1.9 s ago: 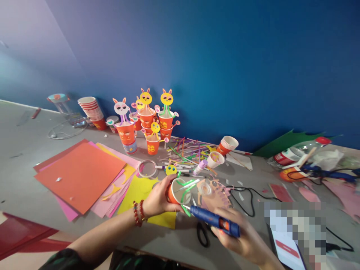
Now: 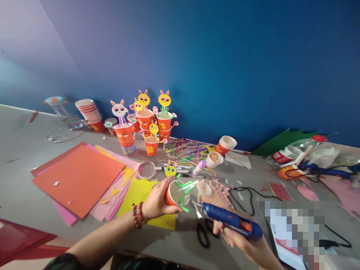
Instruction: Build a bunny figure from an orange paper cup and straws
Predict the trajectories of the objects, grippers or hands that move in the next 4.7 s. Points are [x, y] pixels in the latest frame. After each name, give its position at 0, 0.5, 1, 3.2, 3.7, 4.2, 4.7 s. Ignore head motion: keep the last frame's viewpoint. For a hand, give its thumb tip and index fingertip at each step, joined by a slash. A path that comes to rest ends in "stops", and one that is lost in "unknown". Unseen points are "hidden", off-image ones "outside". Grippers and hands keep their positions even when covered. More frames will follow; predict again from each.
orange paper cup with green and white straws: [176, 194] [178, 197] [180, 206] [179, 208] [179, 207] [177, 206] [177, 199]
blue hot glue gun: [233, 221] [247, 222] [228, 206] hidden [231, 199] [276, 181] [238, 168]
left hand: [184, 213]/[177, 179] [184, 218]/[178, 182] [182, 233]/[180, 186] [183, 238]/[183, 191] [182, 237]/[182, 191] [177, 234]/[178, 189] [177, 223]/[175, 184]
right hand: [222, 225]/[219, 230] [234, 224]/[229, 229] [218, 209]/[214, 207] unknown

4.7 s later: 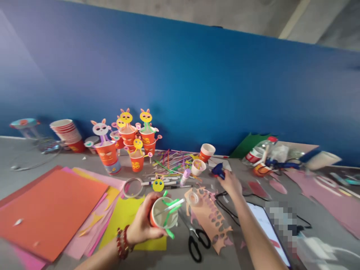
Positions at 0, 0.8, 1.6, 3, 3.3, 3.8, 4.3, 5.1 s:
orange paper cup with green and white straws: [164, 212] [163, 211] [165, 213] [163, 212] [161, 207] [144, 215] [149, 224] [151, 224]
left hand: [165, 239]/[161, 197] [167, 238]/[161, 198] [169, 238]/[163, 198] [169, 234]/[162, 197] [160, 219]/[160, 194] [134, 193]/[155, 202] [140, 199]/[161, 221] [140, 204]/[164, 218]
right hand: [220, 176]/[221, 172] [182, 216]/[175, 191] [174, 223]/[174, 194] [184, 210]/[180, 208] [186, 200]/[183, 199] [178, 199]/[176, 198] [156, 195]/[159, 195] [157, 192]/[165, 197]

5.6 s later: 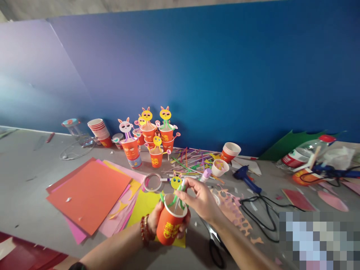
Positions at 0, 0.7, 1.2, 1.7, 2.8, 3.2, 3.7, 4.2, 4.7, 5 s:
orange paper cup with green and white straws: [171, 221] [171, 221] [177, 201] [178, 206] stops
left hand: [160, 200]/[185, 218] [161, 200]/[185, 219] [178, 219]/[177, 189] [184, 230]/[176, 191] [183, 233]/[175, 194] [183, 231]/[174, 194] [182, 231]/[173, 194] [182, 236]/[172, 193] [183, 234]/[174, 191] [183, 230]/[173, 191]
right hand: [177, 190]/[184, 195] [176, 192]/[179, 196] [200, 193]/[199, 187] [191, 227]/[189, 215] [187, 227]/[188, 228] [187, 225]/[188, 227] [187, 226]/[187, 227] [186, 229]/[186, 227] [188, 227]/[187, 225] [188, 226]/[186, 222]

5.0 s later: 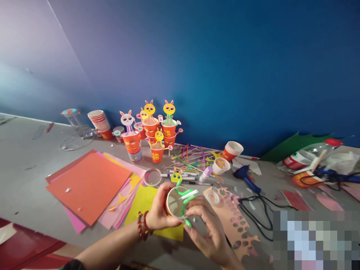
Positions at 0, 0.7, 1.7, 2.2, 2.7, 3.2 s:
orange paper cup with green and white straws: [178, 202] [178, 202] [184, 211] [185, 212] [186, 213] [191, 214]
left hand: [183, 226]/[175, 188] [183, 227]/[174, 186] [189, 240]/[184, 194] [190, 245]/[182, 194] [171, 199]/[175, 181] [98, 144]/[98, 161]
right hand: [189, 223]/[187, 219] [194, 222]/[188, 213] [185, 194]/[188, 196] [186, 195]/[190, 199] [189, 195]/[192, 199] [193, 199]/[197, 200]

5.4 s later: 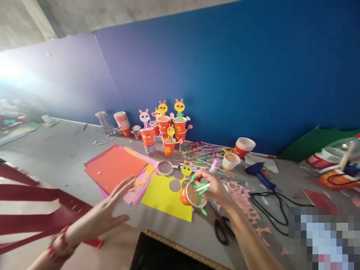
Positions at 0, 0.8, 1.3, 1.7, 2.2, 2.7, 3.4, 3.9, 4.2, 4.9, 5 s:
orange paper cup with green and white straws: [193, 194] [195, 198] [199, 190] [196, 192] [192, 192] [192, 192] [189, 186] [186, 183] stops
right hand: [195, 182]/[197, 183] [196, 183]/[198, 185] [200, 178]/[203, 178] [196, 180]/[199, 181] [192, 181]/[196, 182] [192, 180]/[195, 182] [197, 174]/[195, 174] [201, 195]/[195, 190] [199, 195]/[195, 191] [195, 193]/[195, 193] [195, 193]/[195, 194]

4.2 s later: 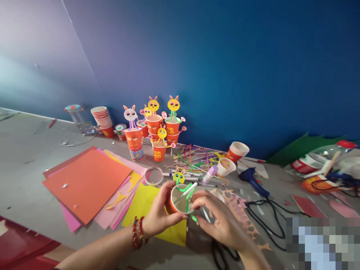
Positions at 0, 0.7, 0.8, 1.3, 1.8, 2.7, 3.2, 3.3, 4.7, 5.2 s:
orange paper cup with green and white straws: [181, 200] [181, 200] [181, 200] [182, 200] [181, 201] [177, 200] [178, 203] [175, 205] [171, 187] [160, 177]
left hand: [186, 218]/[176, 185] [186, 218]/[178, 185] [186, 218]/[178, 185] [187, 223]/[178, 185] [184, 216]/[179, 186] [182, 208]/[175, 183] [184, 212]/[177, 186] [178, 204]/[180, 187] [180, 199]/[167, 174] [166, 182]/[154, 165]
right hand: [197, 215]/[193, 212] [192, 213]/[192, 213] [191, 214]/[192, 216] [191, 213]/[193, 219] [189, 215]/[192, 218] [255, 190]/[251, 191] [226, 211]/[218, 203] [221, 208]/[215, 202] unknown

